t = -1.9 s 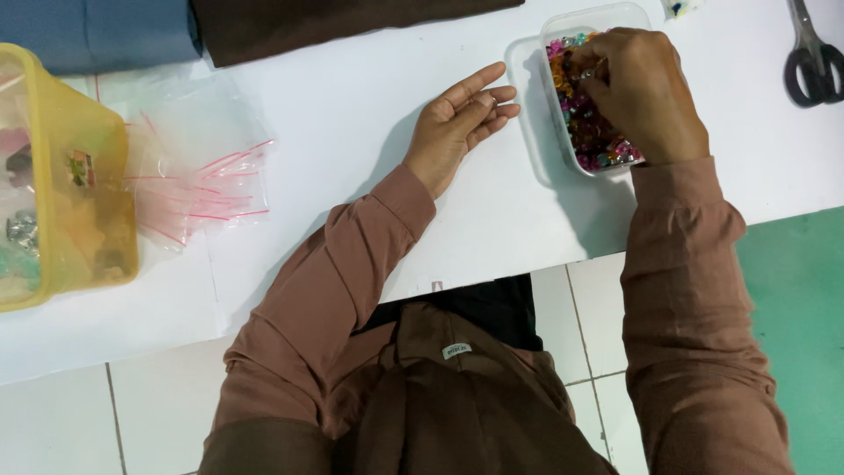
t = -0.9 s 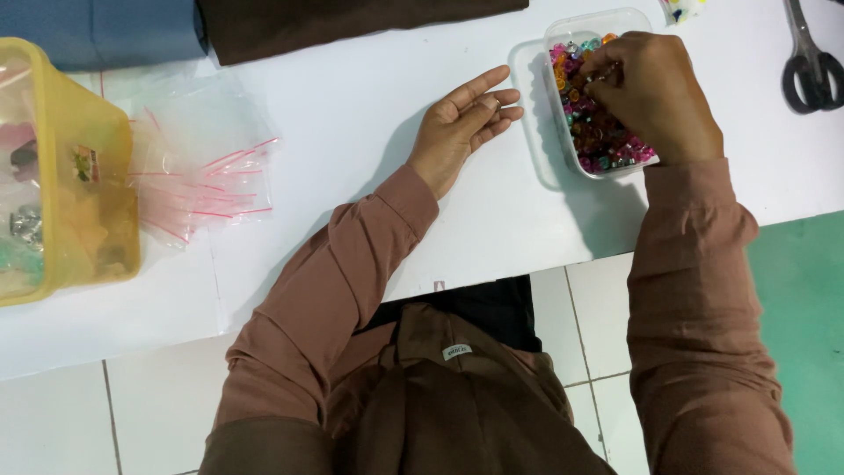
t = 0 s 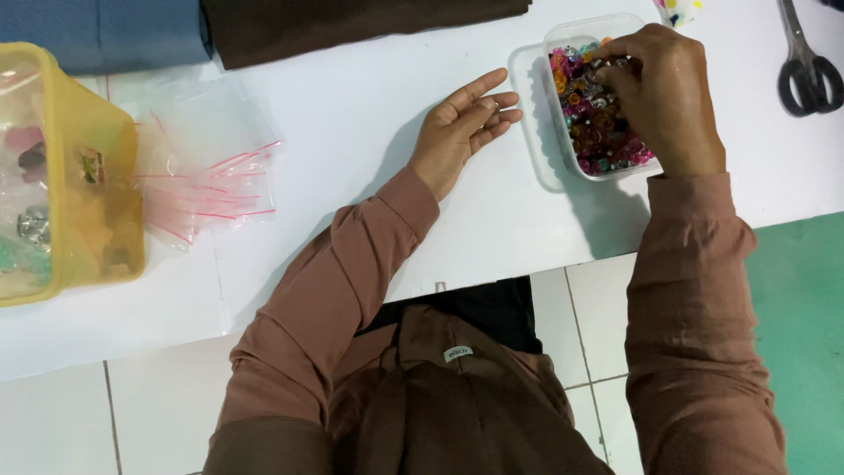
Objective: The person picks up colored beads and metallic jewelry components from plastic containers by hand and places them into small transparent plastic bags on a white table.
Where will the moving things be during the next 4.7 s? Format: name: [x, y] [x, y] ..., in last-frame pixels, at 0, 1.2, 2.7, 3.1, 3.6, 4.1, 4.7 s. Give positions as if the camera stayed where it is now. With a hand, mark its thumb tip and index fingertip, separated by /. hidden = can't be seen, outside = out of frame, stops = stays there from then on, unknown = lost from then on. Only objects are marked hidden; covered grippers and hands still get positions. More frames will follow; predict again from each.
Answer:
round silver button: hidden [381, 99] [381, 99] [374, 105] [365, 112] [364, 109] [370, 117]
round silver button: hidden [393, 96] [393, 96] [385, 96] [375, 98] [365, 99] [379, 101]
round silver button: [597, 63] [411, 100] [396, 109] stops
round silver button: hidden hidden hidden hidden [381, 90] [389, 93] [397, 101]
left hand: [489, 103]/[502, 75] [389, 128]/[375, 55] [551, 219]/[589, 158] [451, 141]/[451, 79] [359, 98]/[352, 88] [350, 97]/[355, 100] [378, 117]/[371, 92]
right hand: [601, 72]/[596, 50] [407, 107]/[382, 86] [617, 120]/[589, 109] [486, 68]/[466, 57] [363, 92]/[352, 69] [371, 94]/[366, 95] [400, 100]/[387, 91]

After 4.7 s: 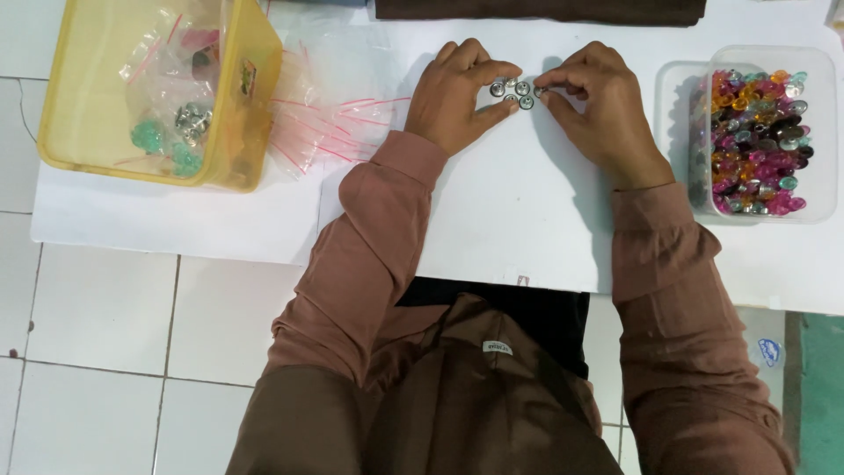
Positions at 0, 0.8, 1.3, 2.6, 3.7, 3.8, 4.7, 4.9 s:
small clear zip bag: hidden hidden hidden hidden hidden hidden [475, 53] [512, 53]
round silver button: [497, 90] [496, 89] [498, 91] [535, 87] [513, 116] [509, 120] hidden hidden
round silver button: [510, 102] [511, 101] [518, 104] [556, 97] [528, 116] [524, 119] hidden hidden
round silver button: [522, 88] [510, 81] [518, 89] [555, 79] [521, 105] [517, 108] hidden hidden
round silver button: [526, 102] [526, 102] [531, 99] [568, 92] hidden hidden hidden hidden
round silver button: [541, 92] [556, 91] hidden [566, 83] hidden hidden hidden hidden
left hand: [515, 104]/[518, 77] [506, 103]/[515, 71] [510, 107]/[510, 81] [544, 105]/[563, 70] [358, 165]/[335, 121] [317, 174]/[291, 128] [482, 61]/[492, 42] [505, 44]/[523, 48]
right hand: [544, 92]/[535, 80] [536, 97]/[537, 77] [523, 109]/[519, 69] [556, 105]/[561, 69] [479, 111]/[475, 93] [405, 122]/[403, 102] [485, 99]/[498, 105] [495, 98]/[504, 101]

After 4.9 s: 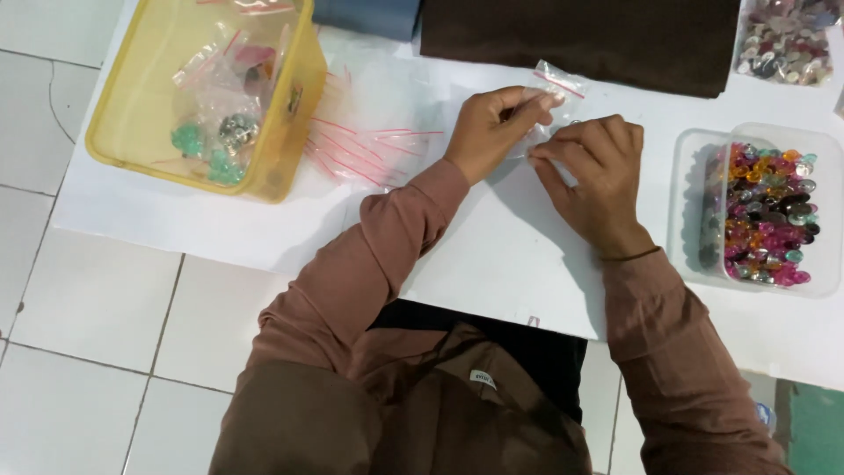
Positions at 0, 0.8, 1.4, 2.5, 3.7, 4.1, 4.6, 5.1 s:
small clear zip bag: [551, 108] [554, 125] [544, 139] [530, 147] [530, 133] [525, 99] [555, 85] [552, 103]
left hand: [547, 100]/[561, 104] [550, 128]/[555, 133] [550, 144]/[542, 140] [547, 166]/[551, 126] [543, 140]/[549, 110] [542, 115]/[538, 79] [567, 102]/[565, 68] [566, 122]/[563, 85]
right hand: [530, 146]/[538, 151] [586, 129]/[591, 113] [562, 133]/[565, 130] [546, 162]/[554, 165] [558, 155]/[548, 131] [579, 153]/[566, 120] [568, 124]/[558, 120] [582, 117]/[582, 106]

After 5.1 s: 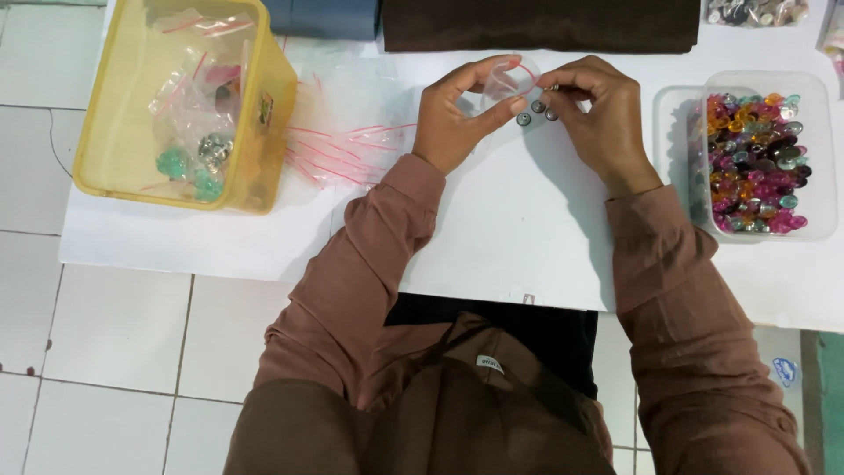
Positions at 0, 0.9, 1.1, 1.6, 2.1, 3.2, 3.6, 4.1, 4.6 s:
small clear zip bag: [505, 83] [494, 75] [495, 73] [500, 80] [518, 106] [492, 74] [495, 75] [498, 80] [500, 82]
round silver button: [524, 119] [524, 119] [527, 117] [535, 113] [570, 72] hidden hidden hidden hidden
round silver button: [554, 87] [482, 126] [483, 126] [485, 130] hidden [476, 127] [477, 130] stops
left hand: [521, 101]/[514, 65] [509, 85]/[502, 53] [510, 85]/[502, 50] [517, 90]/[508, 57] [540, 127]/[536, 84] [508, 84]/[501, 50] [511, 87]/[503, 55] [516, 93]/[508, 58] [517, 96]/[510, 60]
right hand: [542, 94]/[539, 82] [527, 128]/[512, 96] [522, 123]/[507, 110] [540, 114]/[530, 102] [573, 72]/[582, 59] [544, 128]/[529, 121] [553, 122]/[541, 114] [550, 119]/[541, 114] [548, 118]/[538, 115]

